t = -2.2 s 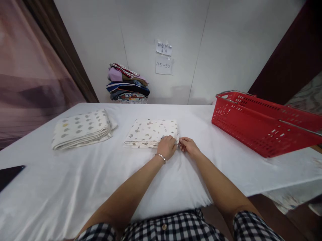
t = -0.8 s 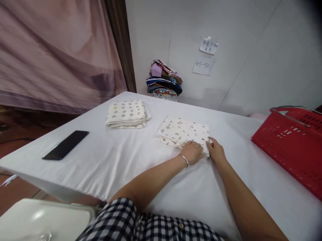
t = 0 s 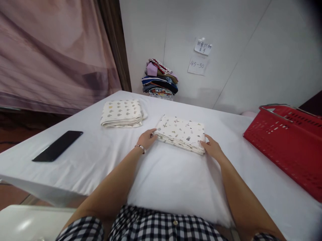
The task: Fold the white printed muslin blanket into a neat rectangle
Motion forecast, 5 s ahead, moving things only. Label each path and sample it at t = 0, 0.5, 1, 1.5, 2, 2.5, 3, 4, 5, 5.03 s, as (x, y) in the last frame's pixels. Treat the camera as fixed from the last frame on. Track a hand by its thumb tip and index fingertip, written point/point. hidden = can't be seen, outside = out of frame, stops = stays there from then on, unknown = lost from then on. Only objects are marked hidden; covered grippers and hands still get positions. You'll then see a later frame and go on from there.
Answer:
left hand: (156, 135)/(156, 130) (154, 134)/(156, 130) (152, 135)/(155, 132) (164, 138)/(164, 132) (163, 138)/(164, 134) (163, 138)/(164, 135) (163, 137)/(164, 136) (162, 136)/(163, 137) (160, 138)/(161, 130) (159, 137)/(160, 130)
right hand: (201, 142)/(204, 136) (201, 141)/(202, 136) (199, 144)/(200, 138) (184, 150)/(185, 139) (188, 131)/(190, 125) (188, 130)/(190, 127) (179, 124)/(181, 121) (168, 125)/(169, 120) (204, 146)/(200, 143) (204, 146)/(200, 143)

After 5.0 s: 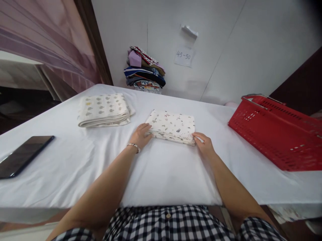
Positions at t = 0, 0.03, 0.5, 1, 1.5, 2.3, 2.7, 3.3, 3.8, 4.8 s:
left hand: (151, 134)/(151, 126) (150, 134)/(151, 126) (146, 132)/(148, 127) (147, 132)/(148, 127) (147, 131)/(148, 126) (147, 132)/(149, 126) (147, 132)/(148, 127) (143, 131)/(143, 126) (142, 135)/(145, 132) (140, 135)/(148, 130)
right hand: (195, 138)/(191, 135) (196, 138)/(192, 135) (195, 140)/(189, 137) (196, 138)/(192, 136) (193, 139)/(191, 138) (194, 141)/(191, 140) (196, 140)/(191, 141) (194, 143)/(192, 142) (192, 145)/(190, 139) (192, 144)/(190, 135)

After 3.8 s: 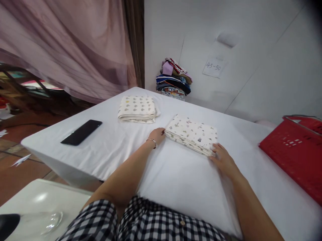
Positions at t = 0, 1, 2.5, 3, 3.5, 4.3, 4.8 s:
left hand: (164, 135)/(167, 133) (162, 134)/(170, 132) (166, 132)/(166, 128) (166, 132)/(165, 127) (171, 142)/(171, 139) stops
right hand: (211, 157)/(210, 150) (212, 156)/(211, 147) (211, 134)/(215, 130) (211, 144)/(216, 138) (218, 145)/(222, 137) (184, 133)/(185, 126) (172, 125)/(175, 120)

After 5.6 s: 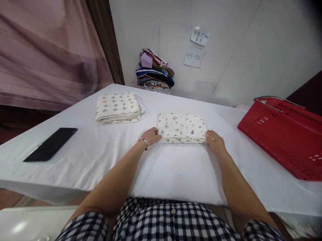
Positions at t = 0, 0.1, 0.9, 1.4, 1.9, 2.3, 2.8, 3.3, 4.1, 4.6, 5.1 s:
left hand: (160, 136)/(158, 134) (160, 135)/(158, 132) (180, 136)/(178, 138) (178, 136)/(176, 138) (178, 135)/(176, 137) (179, 138)/(178, 134) (178, 134)/(176, 136) (178, 135)/(176, 137) (178, 139)/(177, 138) stops
right hand: (207, 135)/(205, 133) (208, 134)/(206, 132) (194, 137)/(191, 137) (194, 138)/(191, 137) (194, 138)/(190, 137) (194, 137)/(192, 138) (193, 139)/(190, 136) (194, 137)/(190, 135) (194, 140)/(190, 137) (208, 133)/(207, 131) (206, 135)/(207, 130)

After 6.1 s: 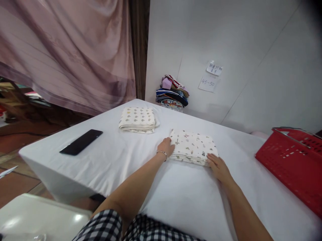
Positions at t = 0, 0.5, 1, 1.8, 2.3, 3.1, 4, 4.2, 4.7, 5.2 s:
white printed muslin blanket: (193, 147) (193, 147) (182, 144) (180, 142) (181, 142) (181, 143) (181, 143) (179, 142) (183, 146) (183, 145)
right hand: (209, 161)/(206, 157) (213, 154)/(216, 150) (200, 166)/(201, 155) (209, 150)/(206, 144) (209, 150)/(206, 144) (210, 150)/(206, 144) (206, 149)/(204, 144) (198, 151)/(195, 145) (194, 154)/(191, 149) (183, 162)/(180, 158)

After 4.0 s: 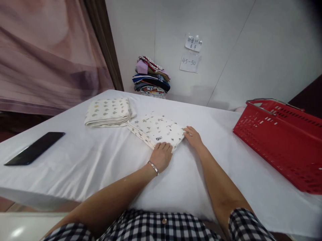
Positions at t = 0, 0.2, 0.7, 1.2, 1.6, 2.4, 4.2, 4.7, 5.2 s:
white printed muslin blanket: (157, 131) (154, 131) (159, 134) (158, 133) (158, 133) (158, 132) (175, 137) (177, 137) (171, 138)
left hand: (171, 154)/(174, 149) (172, 156)/(174, 149) (145, 135)/(147, 136) (140, 136)/(140, 138) (138, 133)/(137, 138) (140, 136)/(138, 138) (154, 130)/(151, 132) (160, 127)/(154, 127) (155, 129)/(151, 120)
right hand: (184, 133)/(182, 129) (174, 137)/(172, 131) (171, 140)/(168, 136) (157, 151)/(154, 147) (156, 153)/(154, 151) (156, 153)/(154, 151) (189, 130)/(193, 131) unknown

